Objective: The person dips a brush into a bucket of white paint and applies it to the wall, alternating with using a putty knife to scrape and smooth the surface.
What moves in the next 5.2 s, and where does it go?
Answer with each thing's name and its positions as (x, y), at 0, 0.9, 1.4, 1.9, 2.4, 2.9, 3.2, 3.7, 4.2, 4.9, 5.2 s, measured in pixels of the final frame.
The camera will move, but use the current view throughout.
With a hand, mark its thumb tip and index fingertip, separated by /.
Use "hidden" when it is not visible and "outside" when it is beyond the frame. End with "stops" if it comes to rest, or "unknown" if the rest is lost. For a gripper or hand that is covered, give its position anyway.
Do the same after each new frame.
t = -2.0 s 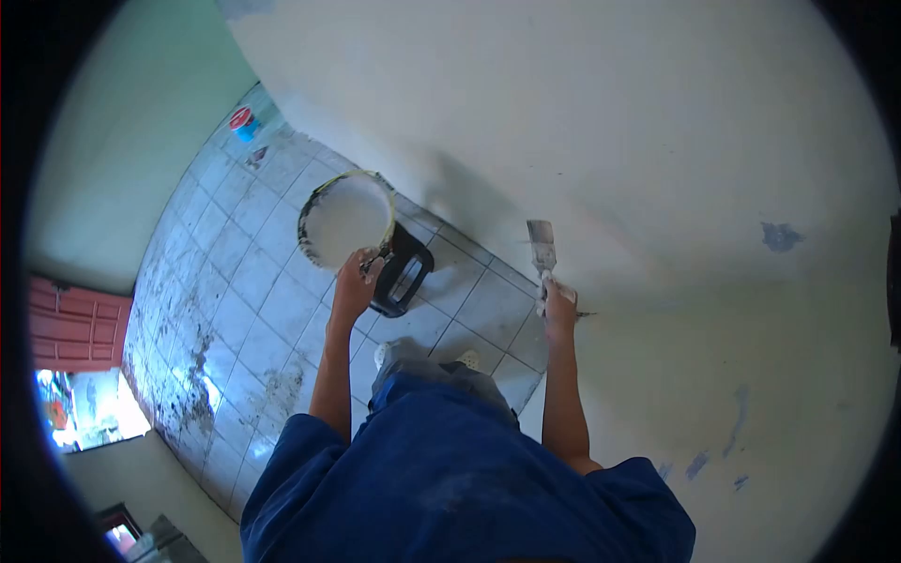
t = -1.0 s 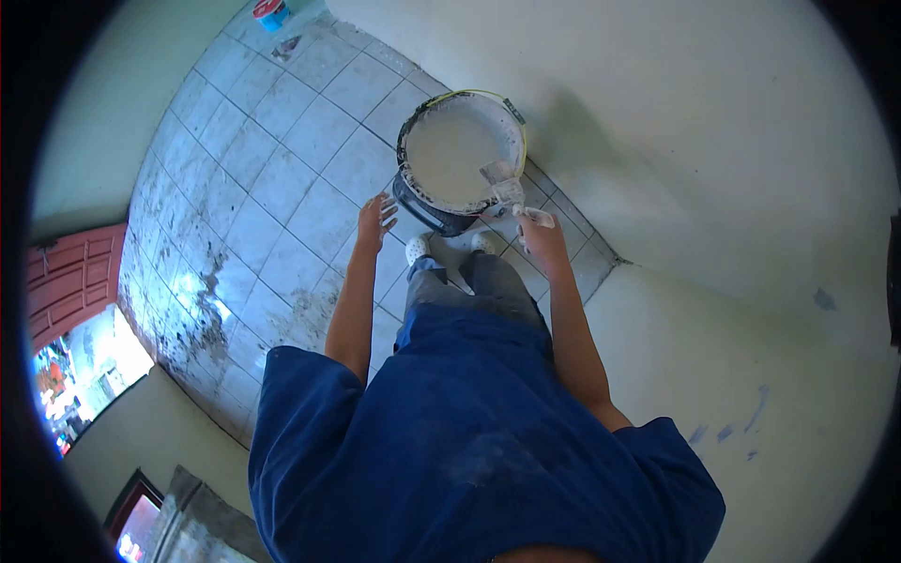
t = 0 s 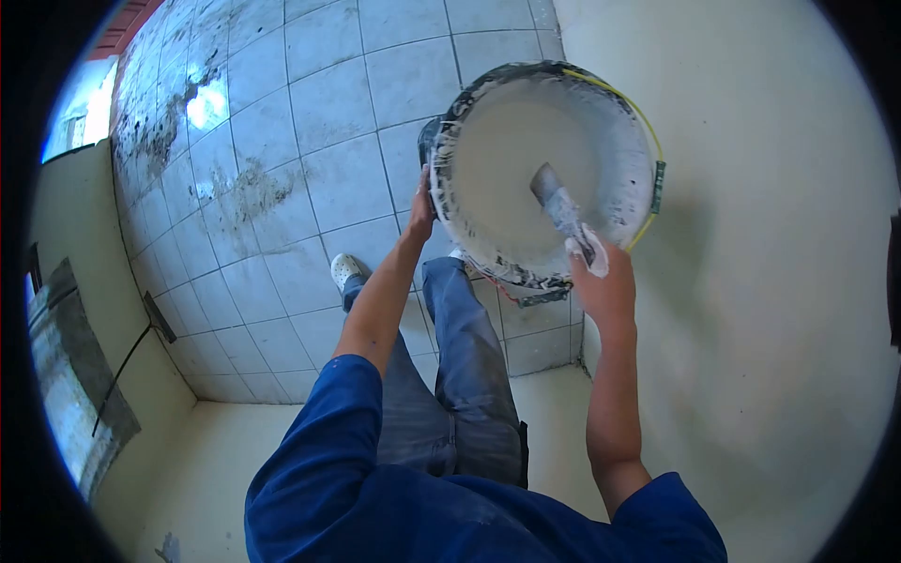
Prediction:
paint-stained brush: (565, 215) (460, 233) (302, 277) (259, 294) (230, 285) (228, 295) (247, 275) (257, 282) (260, 289) (245, 294) (259, 345)
large paint bucket with yellow handle: (543, 176) (456, 176) (302, 225) (256, 245) (238, 251) stops
black plastic stool: (432, 148) (401, 182) hidden hidden hidden hidden hidden hidden hidden (368, 217) (368, 217)
left hand: (428, 177)/(446, 177) (367, 175)/(390, 186) (311, 220)/(316, 206) (266, 232)/(281, 222) (218, 239)/(237, 230) (158, 332)/(168, 313) (150, 340)/(151, 314) (157, 338)/(156, 315) (149, 353)/(152, 328) (138, 361)/(139, 336) (132, 357)/(136, 327)
right hand: (573, 248)/(585, 230) (470, 278)/(495, 255) (305, 319)/(333, 297) (267, 335)/(286, 309) (245, 309)/(256, 296) (237, 319)/(256, 290) (256, 288)/(276, 272) (263, 298)/(288, 262) (278, 323)/(294, 316) (264, 331)/(283, 335) (299, 391)/(298, 405)

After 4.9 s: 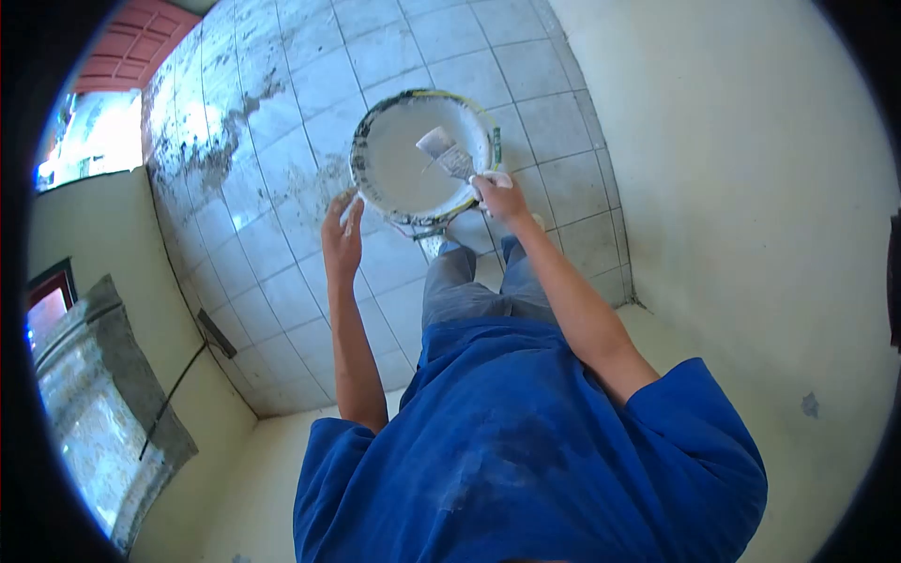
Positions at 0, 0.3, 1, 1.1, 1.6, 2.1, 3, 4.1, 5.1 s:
paint-stained brush: (455, 162) (521, 139) (739, 218) (740, 220) (743, 193) (742, 121) (724, 115) (643, 88) (620, 61)
left hand: (359, 202)/(353, 191) (388, 173)/(384, 161) (671, 120)/(658, 112) (680, 114)/(665, 109) (661, 56)/(659, 59) outside (692, 18)/(684, 19) (642, 37)/(638, 37) (589, 47)/(592, 47)
right hand: (473, 179)/(474, 191) (535, 165)/(529, 179) (732, 233)/(726, 236) (733, 233)/(727, 237) (737, 208)/(731, 210) (738, 135)/(732, 137) (717, 119)/(708, 116) (633, 88)/(627, 94) (609, 61)/(611, 67)

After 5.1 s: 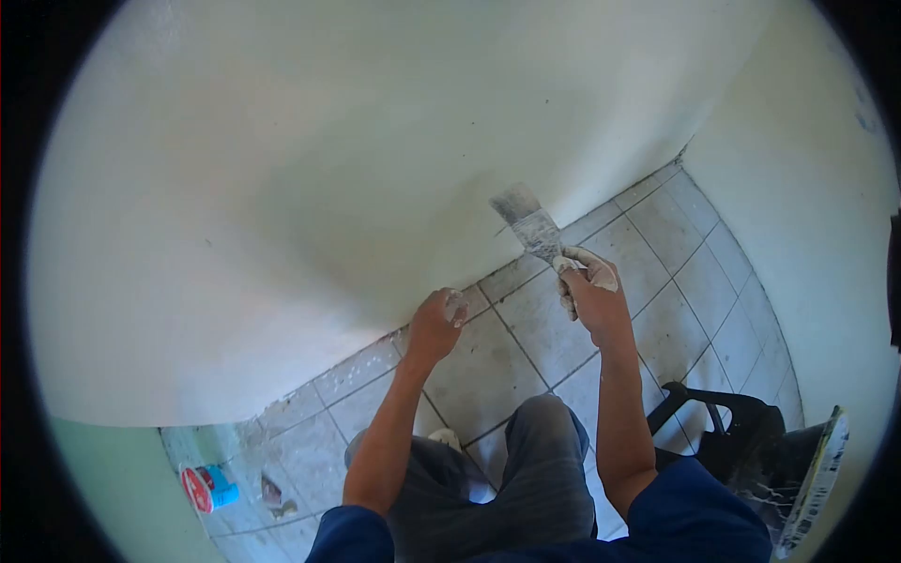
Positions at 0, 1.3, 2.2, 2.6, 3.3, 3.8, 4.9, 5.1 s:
paint-stained brush: (536, 232) (504, 163) outside (471, 268) (455, 278) (368, 60) (389, 243) (288, 79)
left hand: (462, 303)/(452, 296) (440, 297)/(423, 284) (439, 300)/(422, 289) (425, 297)/(405, 289) (412, 310)/(396, 304) (411, 322)/(399, 318) (388, 336)/(374, 335) (390, 339)/(376, 337)
right hand: (560, 262)/(556, 252) (529, 188)/(532, 195) (544, 41)/(555, 40) (479, 270)/(499, 248) (461, 287)/(478, 275) (403, 111)/(437, 91) (408, 269)/(421, 248) (336, 153)/(348, 139)

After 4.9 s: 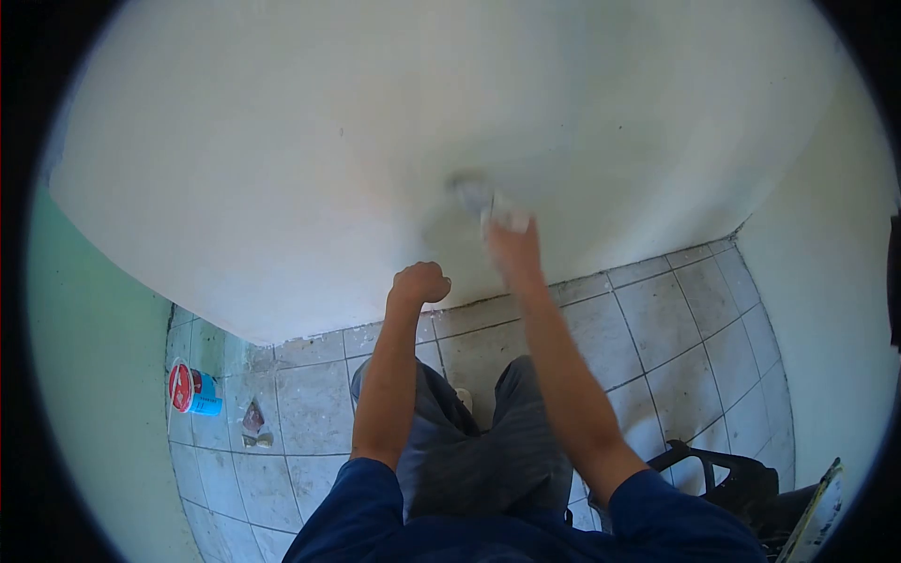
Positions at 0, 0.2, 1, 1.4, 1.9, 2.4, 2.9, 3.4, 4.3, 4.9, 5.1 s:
paint-stained brush: (477, 197) (471, 38) (436, 116) (456, 210) (458, 287) (448, 169) (419, 111) (448, 279) (457, 277) (498, 283) (498, 285)
left hand: (445, 281)/(432, 280) (447, 282)/(433, 282) (418, 291)/(412, 283) (414, 295)/(402, 295) (419, 293)/(407, 293) (430, 292)/(418, 293) (411, 290)/(400, 293) (387, 297)/(379, 296) (350, 192)/(344, 187) (347, 145)/(342, 135) (354, 151)/(347, 144)
right hand: (486, 220)/(500, 212) (487, 88)/(492, 88) (443, 162)/(469, 142) (469, 232)/(477, 231) (457, 294)/(467, 290) (453, 212)/(472, 193) (424, 167)/(446, 135) (447, 296)/(458, 289) (463, 298)/(467, 286) (511, 304)/(511, 310) (507, 308)/(511, 300)

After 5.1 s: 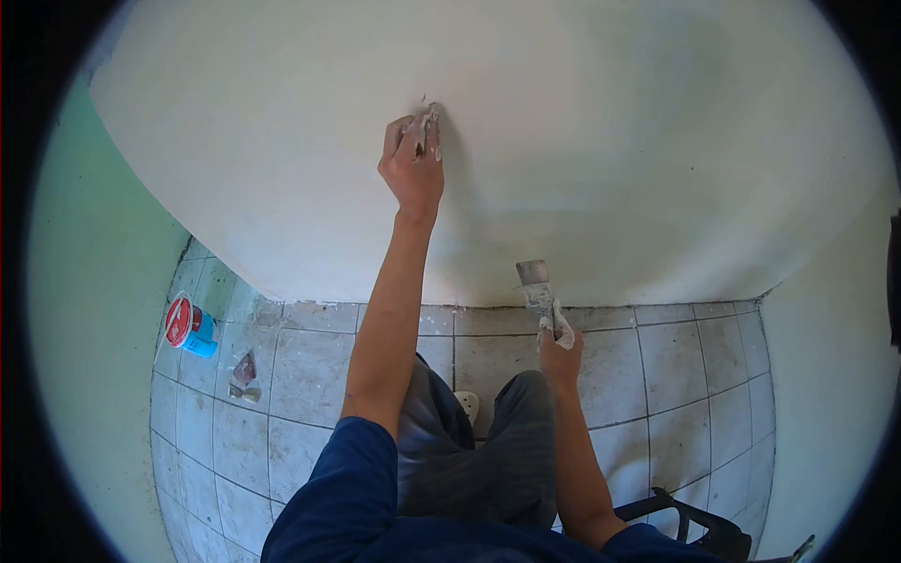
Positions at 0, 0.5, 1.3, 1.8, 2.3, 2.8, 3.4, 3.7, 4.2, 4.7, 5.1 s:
paint-stained brush: (539, 297) (518, 253) (512, 222) (541, 253) (446, 128) (496, 291) (521, 300) (524, 295) (538, 294) stops
left hand: (433, 121)/(428, 112) (417, 106)/(398, 122) (428, 123)/(413, 119) (434, 112)/(426, 106) (373, 293)/(366, 292) (409, 149)/(398, 142) (438, 119)/(430, 112) (439, 117)/(432, 114) (380, 215)/(373, 205) (430, 119)/(421, 110) (434, 117)/(426, 110)
right hand: (543, 322)/(548, 315) (533, 285)/(536, 271) (527, 258)/(545, 235) (550, 283)/(565, 258) (448, 185)/(476, 148) (500, 316)/(506, 308) (526, 327)/(534, 312) (530, 323)/(539, 308) (544, 323)/(556, 306) stops

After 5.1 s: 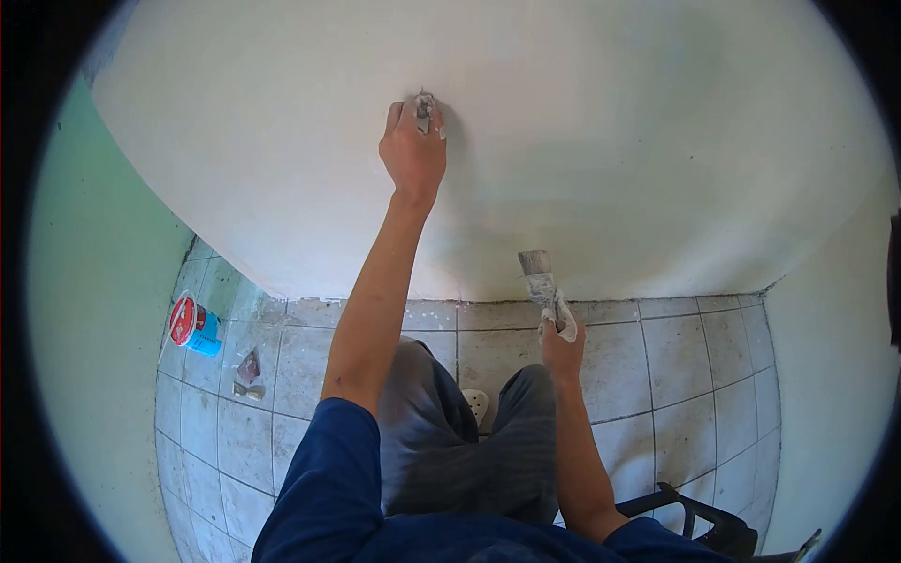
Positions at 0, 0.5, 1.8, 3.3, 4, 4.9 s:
left hand: (434, 109)/(427, 103) (354, 326)/(359, 304) (463, 289)/(449, 285) (744, 499)/(732, 495) unknown

